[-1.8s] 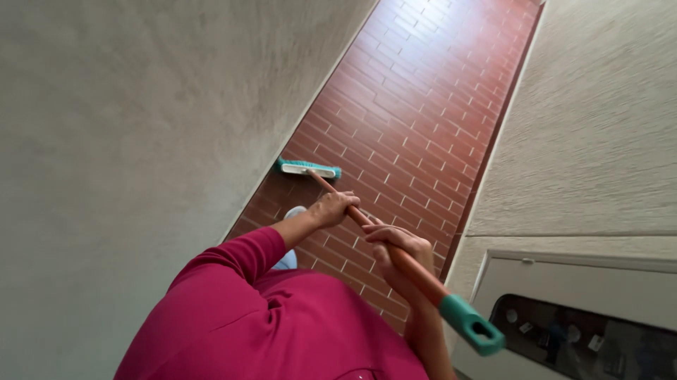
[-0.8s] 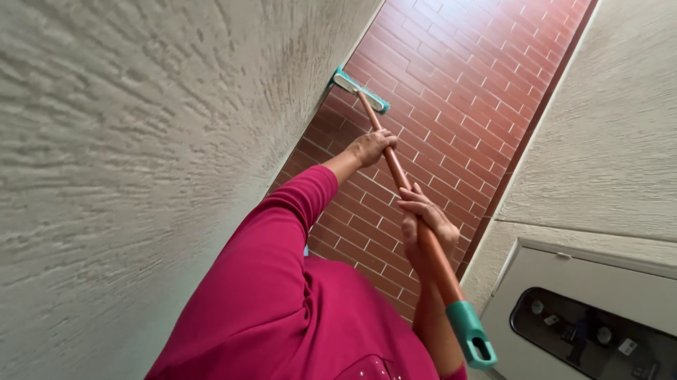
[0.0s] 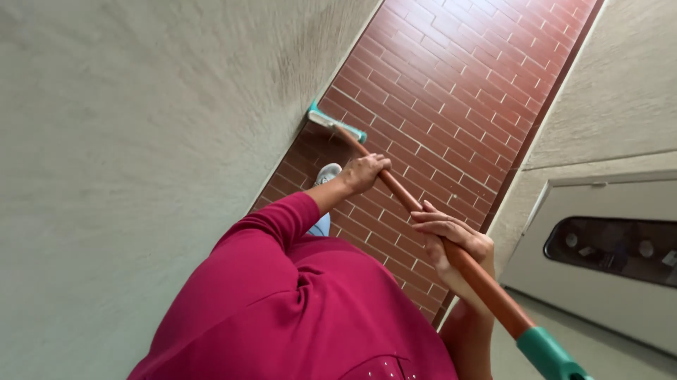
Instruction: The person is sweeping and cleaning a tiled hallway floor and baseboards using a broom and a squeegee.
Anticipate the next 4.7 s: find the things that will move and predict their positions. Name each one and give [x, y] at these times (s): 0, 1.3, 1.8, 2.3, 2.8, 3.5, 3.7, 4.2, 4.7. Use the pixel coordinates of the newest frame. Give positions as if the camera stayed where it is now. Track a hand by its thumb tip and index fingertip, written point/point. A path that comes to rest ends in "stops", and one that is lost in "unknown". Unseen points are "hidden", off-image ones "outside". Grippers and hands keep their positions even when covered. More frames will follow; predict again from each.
teal broom with orange handle: [395, 187] [362, 151] [337, 271] [365, 204] [348, 184] [303, 374] outside [302, 273] [260, 333]
left hand: [382, 169]/[386, 169] [362, 138]/[366, 137] [341, 240]/[336, 233] [368, 177]/[370, 173] [356, 165]/[356, 162] [305, 316]/[310, 310] [314, 317]/[316, 314] [313, 240]/[320, 237] [289, 288]/[286, 280]
right hand: [423, 230]/[417, 226] [359, 175]/[353, 169] [338, 347]/[331, 342] [363, 264]/[360, 254] [340, 233]/[334, 230] outside outside [274, 342]/[267, 336] outside

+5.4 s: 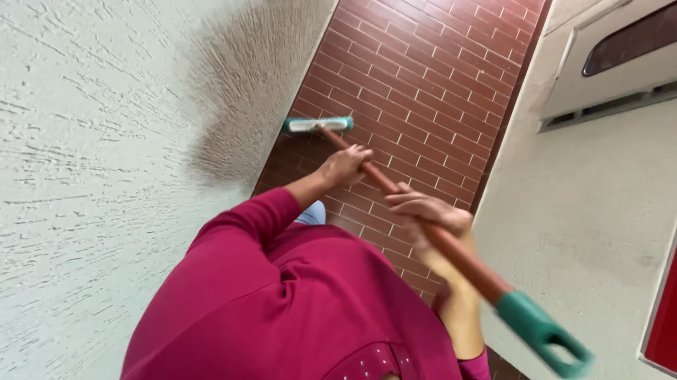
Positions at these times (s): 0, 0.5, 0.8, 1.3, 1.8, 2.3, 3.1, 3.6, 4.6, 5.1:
teal broom with orange handle: [379, 177] [376, 101] [369, 111] [360, 228] [346, 277] [362, 204] [551, 12] outside outside outside
left hand: [365, 169]/[369, 156] [373, 104]/[379, 96] [368, 122]/[366, 110] [350, 215]/[350, 207] [343, 247]/[339, 232] [352, 194]/[354, 190] [507, 36]/[508, 31] outside outside outside
right hand: [399, 219]/[392, 216] [375, 117]/[375, 115] [375, 125]/[372, 125] [384, 282]/[377, 272] [361, 357]/[350, 350] [387, 243]/[379, 237] [628, 6]/outside outside outside outside

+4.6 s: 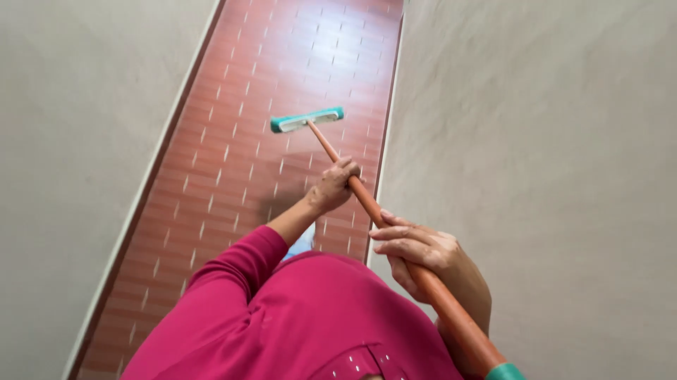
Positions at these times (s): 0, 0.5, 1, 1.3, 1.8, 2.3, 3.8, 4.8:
teal broom with orange handle: [364, 197] [381, 26] outside outside outside outside outside [373, 17]
left hand: [361, 178]/[356, 174] [377, 35]/[372, 32] outside outside outside [389, 14]/[381, 18] [366, 26]/[371, 10] [381, 44]/[369, 51]
right hand: [389, 245]/[382, 246] [400, 26]/[395, 19] outside outside outside outside outside outside

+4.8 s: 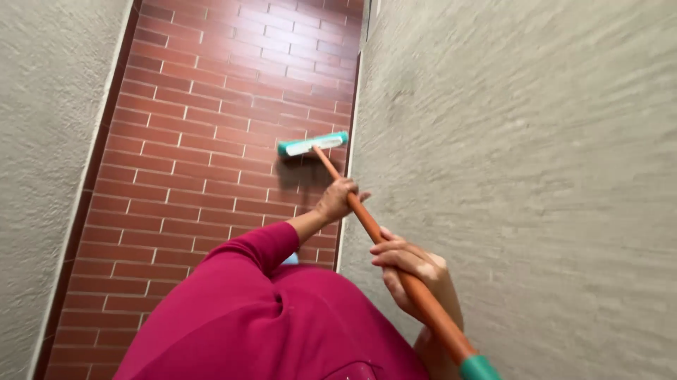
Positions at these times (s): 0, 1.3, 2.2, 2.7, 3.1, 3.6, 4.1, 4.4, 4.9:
teal broom with orange handle: [363, 215] outside [353, 253] [348, 366] outside outside outside outside outside
left hand: [369, 198]/[353, 198] [368, 340]/[357, 331] [343, 251]/[357, 228] [338, 325]/[345, 307] outside [346, 359]/[334, 352] outside/[343, 376] outside outside
right hand: [385, 262]/[379, 259] outside [356, 295]/[351, 292] outside outside outside outside outside outside

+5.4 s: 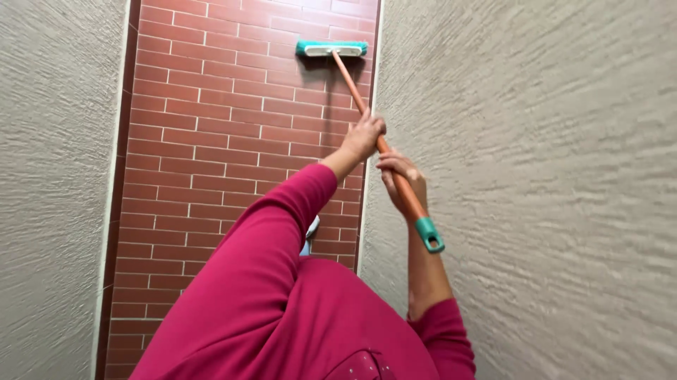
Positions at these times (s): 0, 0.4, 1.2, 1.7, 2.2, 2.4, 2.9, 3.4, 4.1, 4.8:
teal broom with orange handle: [383, 147] [388, 160] [374, 359] [365, 305] [370, 267] [370, 300] outside outside [376, 319] outside
left hand: [383, 137]/[382, 131] [379, 159]/[391, 141] [371, 315]/[366, 301] [373, 255]/[361, 249] [380, 236]/[369, 227] [380, 261]/[368, 253] outside [366, 341]/[353, 336] [359, 287]/[376, 270] outside
right hand: [382, 169]/[379, 164] [396, 183]/[391, 183] outside outside [371, 336]/[366, 336] [372, 377]/[366, 379] outside outside outside outside

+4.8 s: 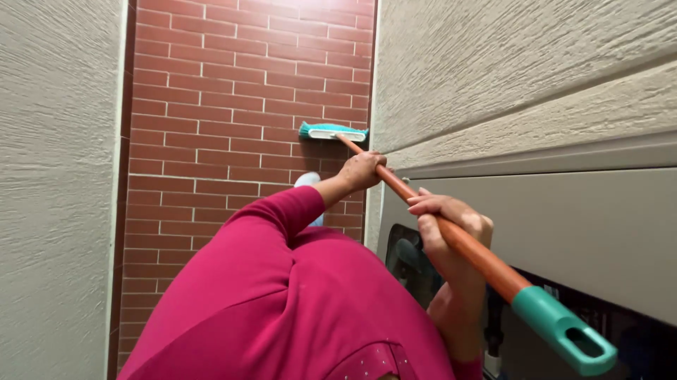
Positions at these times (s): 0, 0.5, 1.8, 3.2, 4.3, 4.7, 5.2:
teal broom with orange handle: [395, 184] [380, 116] [380, 297] [368, 299] [371, 302] [388, 371] outside
left hand: [393, 170]/[380, 169] [382, 105]/[374, 97] [385, 263]/[375, 256] [366, 261]/[365, 251] [370, 262]/[367, 253] [388, 314]/[380, 305] outside
right hand: [427, 215]/[419, 206] [390, 147]/[384, 143] [394, 373]/[388, 371] outside outside outside outside

